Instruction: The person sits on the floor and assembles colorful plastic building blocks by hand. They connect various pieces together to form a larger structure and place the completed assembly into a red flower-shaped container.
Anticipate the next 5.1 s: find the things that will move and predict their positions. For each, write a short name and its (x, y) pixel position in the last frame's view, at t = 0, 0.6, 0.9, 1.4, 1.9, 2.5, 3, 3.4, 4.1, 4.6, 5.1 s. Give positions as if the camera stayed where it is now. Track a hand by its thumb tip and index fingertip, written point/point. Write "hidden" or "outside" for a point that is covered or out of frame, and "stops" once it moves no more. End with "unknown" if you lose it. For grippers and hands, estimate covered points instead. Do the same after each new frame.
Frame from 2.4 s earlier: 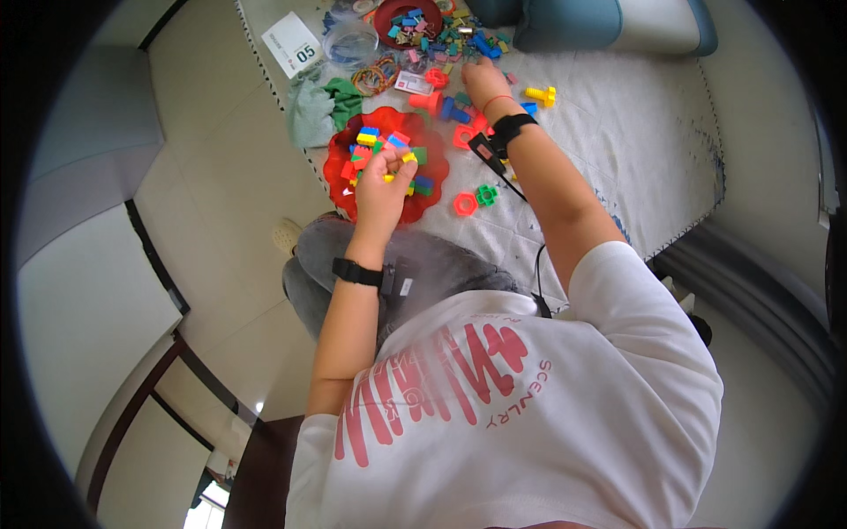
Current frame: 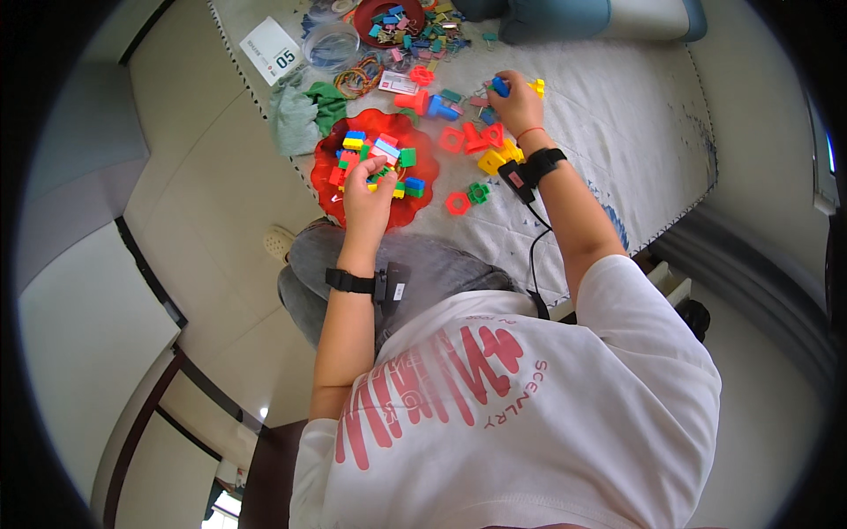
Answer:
green building block: hidden (426, 175) (428, 186) (426, 186) (431, 186) (427, 182) (425, 180) (423, 183) (367, 170) hidden hidden
small yellow building block: hidden (520, 177) (502, 177) (469, 178) (453, 188) (445, 181) (441, 181) (440, 186) hidden hidden hidden
yellow building block: hidden (405, 196) (404, 205) (409, 203) (407, 205) (401, 204) (398, 200) (397, 202) (348, 196) (359, 193) hidden
blue toy bolt: (500, 86) (544, 123) stops
left hand: (391, 173)/(383, 160) (435, 184)/(425, 168) (432, 193)/(427, 182) (437, 196)/(430, 183) (435, 194)/(426, 176) (432, 193)/(422, 173) (431, 190)/(418, 170) (433, 192)/(419, 172) (371, 182)/(354, 165) (378, 184)/(369, 171) (370, 185)/(359, 173)
right hand: (490, 93)/(498, 79) (441, 173)/(439, 166) (500, 175)/(498, 165) (471, 177)/(463, 167) (455, 188)/(443, 177) (447, 174)/(440, 158) (445, 182)/(435, 165) (442, 188)/(436, 172) (460, 186)/(455, 168) (433, 140)/(435, 132) (404, 144)/(403, 139)

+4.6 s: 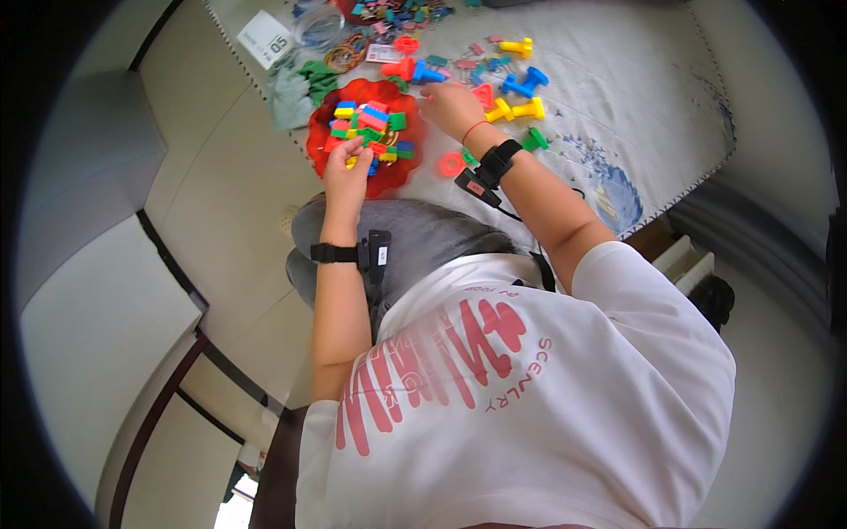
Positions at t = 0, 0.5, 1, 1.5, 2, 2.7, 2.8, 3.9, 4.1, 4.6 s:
yellow toy bolt: (499, 111) (499, 111) (499, 111) (522, 118) (519, 131) (500, 117) (500, 117) (500, 105) (436, 144) (397, 143)
red toy nut: hidden hidden hidden (480, 100) (480, 100) (480, 100) (480, 100) (480, 100) (480, 100) (465, 109)
green hexagonal toy nut: hidden (394, 90) (422, 89) stops
yellow building block: (352, 161) hidden hidden hidden (365, 153) (383, 142) (383, 142) hidden hidden hidden
green toy bolt: (533, 139) (533, 139) (533, 139) (533, 139) (533, 139) (527, 167) (522, 162) (513, 136) stops
left hand: (368, 151)/(361, 139) (362, 152)/(353, 143) (385, 149)/(381, 141) (404, 156)/(396, 148) (382, 155)/(377, 135) (362, 159)/(357, 148) (360, 160)/(358, 150) (418, 155)/(412, 139) (436, 152)/(432, 128) (417, 148)/(404, 131)
right hand: (422, 106)/(425, 99) (398, 114)/(397, 110) (441, 98)/(437, 90) (510, 130)/(511, 107) (522, 132)/(525, 117) (520, 163)/(533, 135) (515, 169)/(523, 145) (502, 95)/(498, 92) (449, 128)/(443, 126) (463, 111)/(472, 91)

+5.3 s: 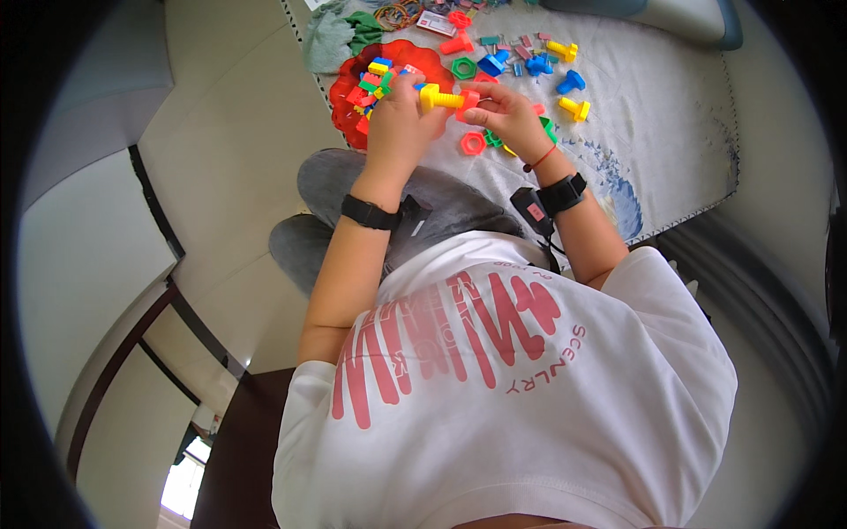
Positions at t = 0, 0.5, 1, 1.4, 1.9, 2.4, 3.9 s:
yellow toy bolt: (441, 98) (446, 104) (442, 112) (437, 115) stops
red toy nut: (468, 103) (475, 119) (472, 128) (470, 130) (466, 123) (463, 112) (465, 121)
left hand: (442, 108)/(420, 83) (441, 114)/(429, 109) (439, 118)/(426, 115) (437, 125)/(429, 124) stops
right hand: (467, 112)/(465, 87) (470, 112)/(462, 105) (477, 100)/(456, 101) (457, 106)/(463, 127) (463, 109)/(460, 125) (454, 124)/(451, 93) (457, 110)/(455, 96)

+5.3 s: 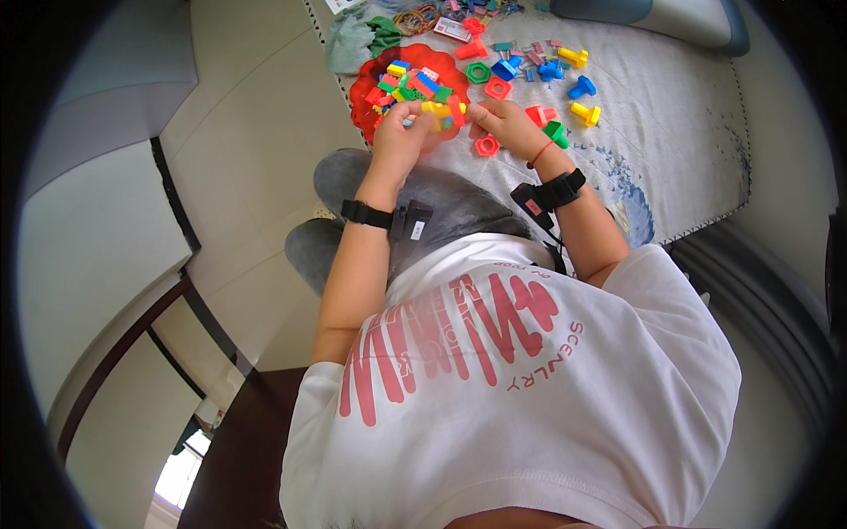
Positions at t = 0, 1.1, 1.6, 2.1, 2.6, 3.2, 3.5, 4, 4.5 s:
yellow toy bolt: (441, 110) (440, 112) (438, 117) (441, 115) (446, 128) (443, 117) (432, 114) (437, 108) (443, 108)
red toy nut: (455, 111) (449, 116) (441, 117) (442, 115) (442, 130) (439, 124) (429, 120) (437, 113) (439, 112)
red square toy nut: (498, 89) (498, 89) (498, 89) (498, 89) (498, 89) (498, 89) (494, 89) (462, 103) (455, 110)
right hand: (462, 124)/(464, 107) (460, 121)/(458, 115) (456, 119)/(458, 126) (453, 132)/(454, 118) (455, 117)/(451, 116) (460, 115)/(465, 90) (489, 102)/(496, 78) (466, 122)/(458, 88) (455, 129)/(452, 96)

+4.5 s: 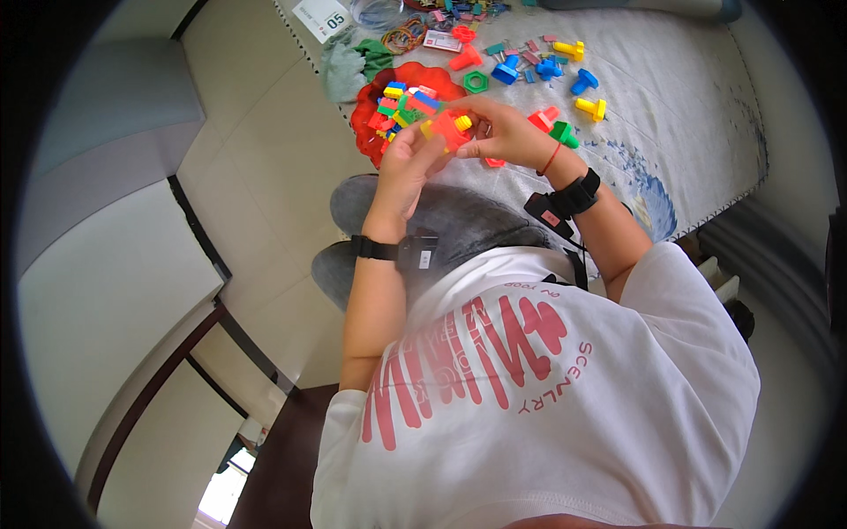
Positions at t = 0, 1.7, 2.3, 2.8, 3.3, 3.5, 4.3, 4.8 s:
yellow toy bolt: (443, 127) (446, 139) (449, 142) (445, 143) (456, 146) (445, 140) (449, 142) (436, 132)
red toy nut: (441, 132) (445, 144) (449, 143) (446, 150) (455, 147) (443, 142) (449, 147) (435, 139)
red square toy nut: (454, 131) (537, 101) stops
green toy nut: hidden (470, 131) (470, 130) (469, 136) (466, 140) (457, 140) (460, 137) (499, 112)
left hand: (439, 136)/(441, 121) (447, 148)/(440, 129) (455, 154)/(444, 130) (446, 153)/(443, 131) (461, 159)/(452, 132) (449, 153)/(441, 129) (450, 150)/(441, 133) (432, 135)/(428, 126)
right hand: (458, 149)/(451, 114) (471, 147)/(466, 116) (471, 145)/(469, 127) (472, 156)/(477, 130) (461, 149)/(473, 157) (464, 156)/(458, 130) (468, 154)/(460, 136) (501, 127)/(499, 104)

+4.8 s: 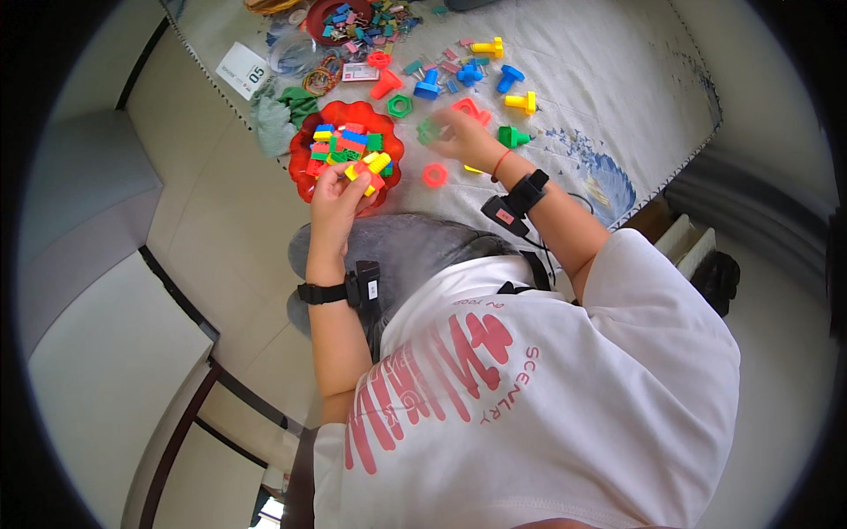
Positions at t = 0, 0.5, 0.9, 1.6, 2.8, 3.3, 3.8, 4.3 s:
yellow toy bolt: (368, 169) (380, 160) (380, 159) (350, 152) (372, 159) (362, 166) (368, 167) (369, 174)
red toy nut: (368, 176) (380, 163) (380, 163) (351, 154) (374, 161) (366, 167) (373, 172) (373, 177)
red square toy nut: (464, 108) (464, 108) (439, 120) hidden hidden (429, 121) stops
green toy nut: (429, 131) (454, 156) (454, 156) (454, 156) hidden hidden hidden hidden
red round toy nut: (379, 60) (379, 60) (379, 60) (378, 60) (390, 148) (384, 152) (391, 149) (387, 160)
left hand: (364, 173)/(359, 164) (376, 161)/(375, 152) (378, 161)/(374, 152) (346, 154)/(343, 144) (377, 171)/(365, 147) (371, 175)/(363, 150) (375, 178)/(368, 153) (374, 184)/(369, 160)
right hand: (433, 145)/(428, 123) (487, 118)/(489, 107) (440, 123)/(443, 111) (379, 69)/(382, 53) (385, 139)/(394, 147) (385, 153)/(391, 165) (388, 154)/(391, 166) (388, 167)/(384, 160)

